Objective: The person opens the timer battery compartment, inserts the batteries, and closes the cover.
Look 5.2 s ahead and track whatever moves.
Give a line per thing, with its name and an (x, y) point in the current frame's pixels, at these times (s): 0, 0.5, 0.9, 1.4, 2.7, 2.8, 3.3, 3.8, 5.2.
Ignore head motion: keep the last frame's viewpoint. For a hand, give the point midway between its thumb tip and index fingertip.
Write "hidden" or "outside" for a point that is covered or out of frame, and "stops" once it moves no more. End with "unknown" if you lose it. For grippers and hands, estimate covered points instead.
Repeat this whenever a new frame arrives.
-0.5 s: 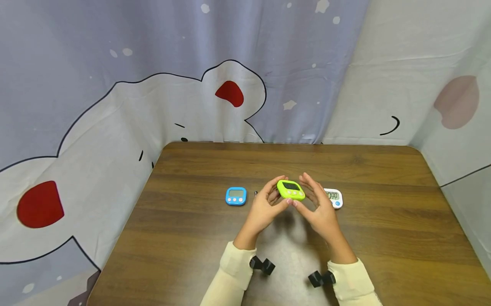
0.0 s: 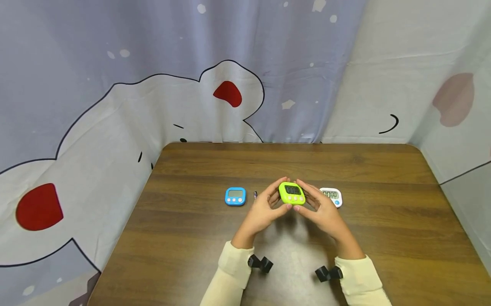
green digital timer: (292, 193) (295, 200) (294, 204) stops
blue digital timer: (236, 196) (236, 196) (236, 196) (236, 196) (239, 195) (240, 194) (256, 193) (268, 188) (297, 192)
left hand: (286, 190) (285, 197) (283, 197) (249, 189) (241, 191) (243, 190) (258, 187) (265, 183) (282, 185)
right hand: (292, 193) (292, 198) (289, 200) (288, 197) (287, 194) (288, 193) (281, 190) (280, 189) (300, 182)

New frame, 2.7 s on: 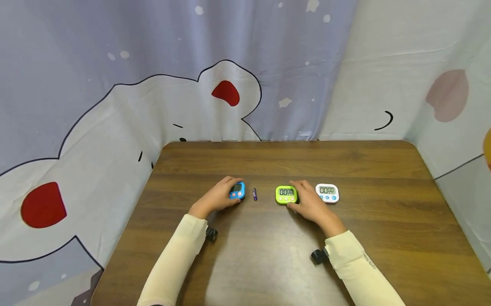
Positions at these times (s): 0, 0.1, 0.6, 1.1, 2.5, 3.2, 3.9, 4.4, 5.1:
blue digital timer: (237, 191) (238, 190) (254, 188) (265, 182) (291, 184) (285, 187) stops
left hand: (240, 188) (242, 188) (257, 184) (263, 180) (279, 181) stops
right hand: (285, 191) (286, 189) (279, 187) (277, 185) (297, 178) (288, 183) (289, 184) (289, 184) (293, 185)

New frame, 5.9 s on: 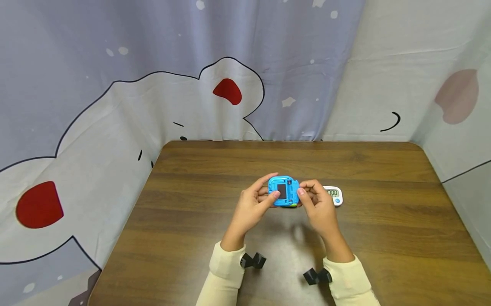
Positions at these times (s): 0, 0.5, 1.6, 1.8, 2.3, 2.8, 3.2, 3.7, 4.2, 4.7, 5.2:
blue digital timer: (282, 191) (273, 186) (265, 182) (264, 181) (263, 181) (262, 180) stops
blue battery cover: (295, 192) (292, 192) (276, 226) (277, 226) (278, 228) stops
left hand: (276, 183) (267, 179) (258, 174) (257, 174) (256, 174) (255, 173) stops
right hand: (295, 189) (291, 190) (276, 222) (277, 224) (278, 226) (279, 227) (275, 218) (257, 195) (252, 198) stops

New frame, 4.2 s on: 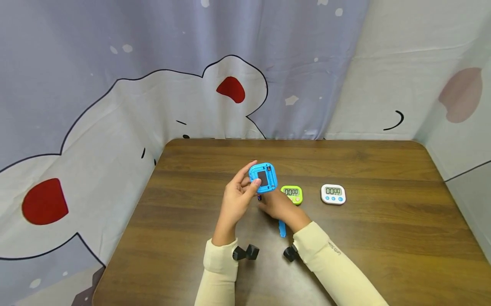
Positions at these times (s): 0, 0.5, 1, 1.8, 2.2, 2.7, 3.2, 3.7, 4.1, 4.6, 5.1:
blue digital timer: (263, 178) (262, 178) (263, 179) (269, 181) (276, 187) stops
small dark battery: (260, 198) (259, 197) (260, 199) (294, 190) (291, 186) (291, 187) (289, 187) (290, 191) stops
left hand: (255, 170) (254, 171) (256, 171) (262, 173) (269, 178) stops
right hand: (255, 196) (255, 196) (256, 196) (288, 188) (286, 188) (285, 189) (284, 191) stops

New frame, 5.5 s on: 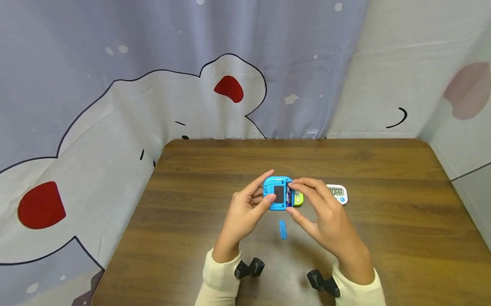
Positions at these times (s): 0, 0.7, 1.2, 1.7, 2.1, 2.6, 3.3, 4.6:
right hand: (286, 196) (287, 199) (288, 193) (285, 192) (286, 191) (290, 186) (276, 217) (279, 225)

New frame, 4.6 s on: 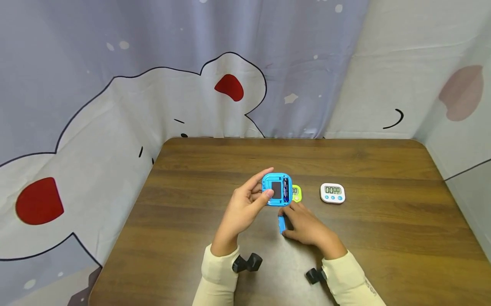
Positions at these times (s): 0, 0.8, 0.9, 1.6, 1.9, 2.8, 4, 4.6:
blue digital timer: (277, 190) (275, 189) (276, 189) (283, 193) (285, 195) stops
blue battery cover: (282, 224) (285, 212) (288, 208) (304, 196) (302, 196) (297, 194) stops
small dark battery: (286, 190) (284, 189) (286, 190) (292, 194) (295, 196) hidden hidden hidden
left hand: (269, 180) (268, 180) (268, 180) (276, 183) (280, 185) stops
right hand: (278, 223) (281, 206) (285, 198) (305, 192) (302, 191) (295, 190) stops

